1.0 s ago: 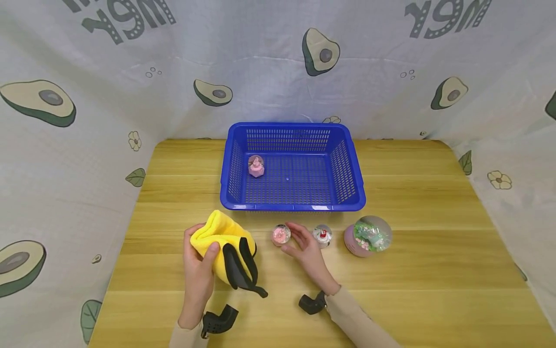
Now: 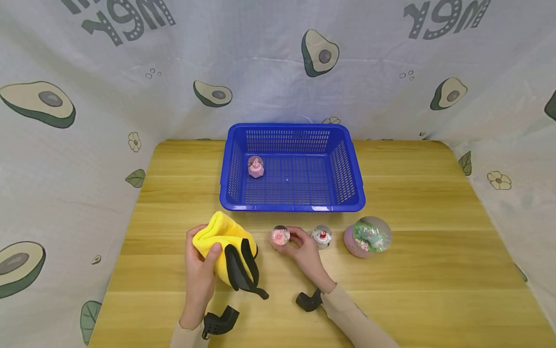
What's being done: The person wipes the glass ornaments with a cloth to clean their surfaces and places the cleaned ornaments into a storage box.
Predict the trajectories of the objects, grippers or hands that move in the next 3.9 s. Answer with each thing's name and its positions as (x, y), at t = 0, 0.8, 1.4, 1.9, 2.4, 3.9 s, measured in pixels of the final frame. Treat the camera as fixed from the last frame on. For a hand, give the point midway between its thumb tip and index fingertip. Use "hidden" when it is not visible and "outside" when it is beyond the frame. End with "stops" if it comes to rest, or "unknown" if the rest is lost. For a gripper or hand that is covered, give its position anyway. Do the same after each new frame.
yellow cloth with black trim: (228, 249) (230, 248) (241, 246) (251, 245) (258, 246) (263, 244)
small pink snow globe: (280, 237) (288, 228) (287, 230) (287, 232) (283, 236) (280, 234)
left hand: (224, 236) (227, 235) (241, 232) (255, 234) (264, 234) (279, 232)
right hand: (291, 241) (298, 232) (300, 235) (300, 236) (299, 237) (292, 236)

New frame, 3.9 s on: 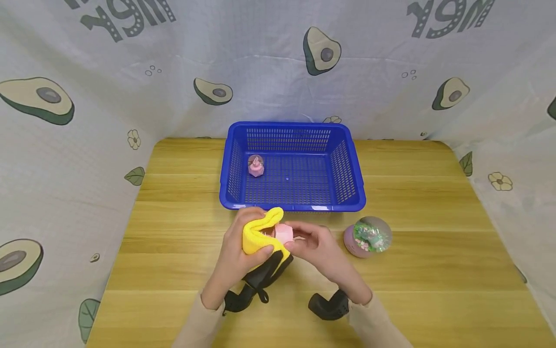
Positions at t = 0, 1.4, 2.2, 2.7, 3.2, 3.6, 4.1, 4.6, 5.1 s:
small pink snow globe: (280, 234) (280, 236) (284, 235) (289, 244) (275, 233) (274, 231) (275, 237) (273, 241) (279, 238)
left hand: (279, 232) (274, 228) (277, 240) (285, 254) (271, 234) (271, 226) (273, 228) (267, 228) (273, 230)
right hand: (292, 236) (291, 249) (296, 239) (293, 238) (288, 234) (289, 235) (289, 249) (286, 259) (293, 248)

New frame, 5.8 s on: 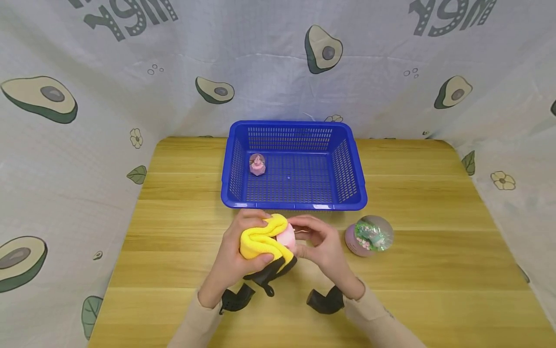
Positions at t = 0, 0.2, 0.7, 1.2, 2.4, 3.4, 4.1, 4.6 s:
yellow cloth with black trim: (267, 246) (268, 246) (272, 245) (260, 244) (246, 235) (249, 237) (259, 241) (259, 241)
small pink snow globe: (284, 237) (286, 237) (290, 243) (278, 233) (291, 223) (294, 219) (291, 233) (284, 233)
left hand: (280, 241) (282, 244) (286, 247) (274, 230) (243, 220) (248, 224) (268, 232) (271, 228)
right hand: (299, 237) (295, 234) (295, 236) (290, 235) (312, 226) (305, 221) (295, 236) (293, 236)

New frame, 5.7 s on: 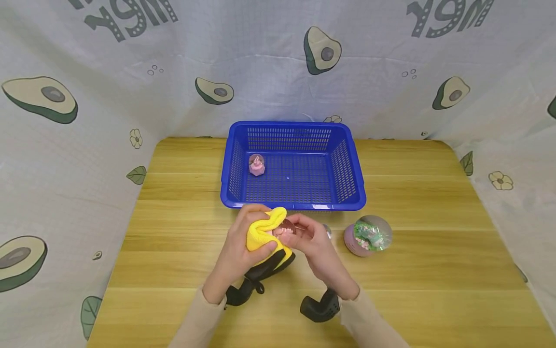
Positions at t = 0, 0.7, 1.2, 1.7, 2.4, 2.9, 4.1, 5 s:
left hand: (283, 232) (270, 225) (282, 234) (291, 241) (279, 223) (270, 219) (294, 239) (277, 225)
right hand: (289, 232) (285, 244) (294, 234) (295, 226) (292, 228) (285, 247) (298, 224) (290, 239)

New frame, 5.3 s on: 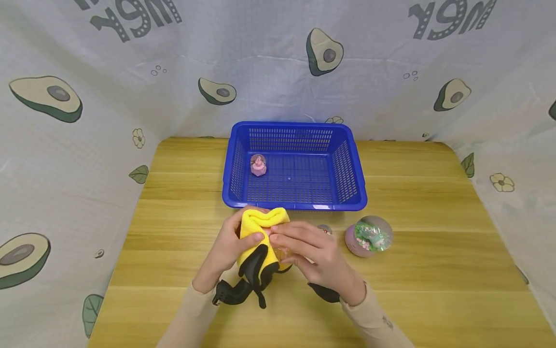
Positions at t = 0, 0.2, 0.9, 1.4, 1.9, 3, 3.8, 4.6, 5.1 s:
yellow cloth with black trim: (261, 244) (262, 245) (273, 238) (270, 238) (260, 236) (246, 240) stops
small pink snow globe: (278, 242) (278, 242) (292, 234) (293, 230) (298, 218) (288, 161) (285, 152) (281, 159) (280, 162)
left hand: (277, 225) (276, 226) (291, 239) (284, 234) (268, 230) (253, 234) stops
right hand: (286, 253) (288, 255) (306, 230) (307, 227) (311, 214) (299, 151) (293, 143) (289, 153) (288, 155)

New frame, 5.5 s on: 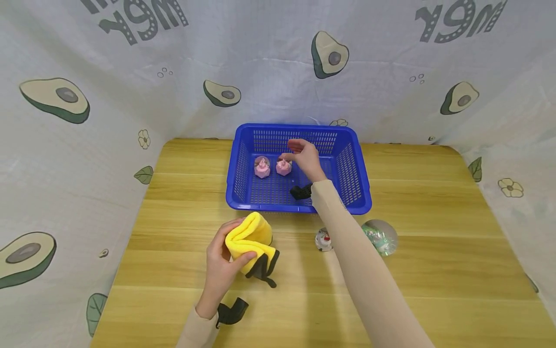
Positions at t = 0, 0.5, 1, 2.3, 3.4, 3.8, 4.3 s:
small white snow globe with red figure: (324, 240) (324, 240) (324, 240) (324, 240) (326, 240) (325, 239) (329, 229)
right hand: (296, 147) (313, 121) (325, 139) (344, 237) (337, 243) (336, 244) (339, 234)

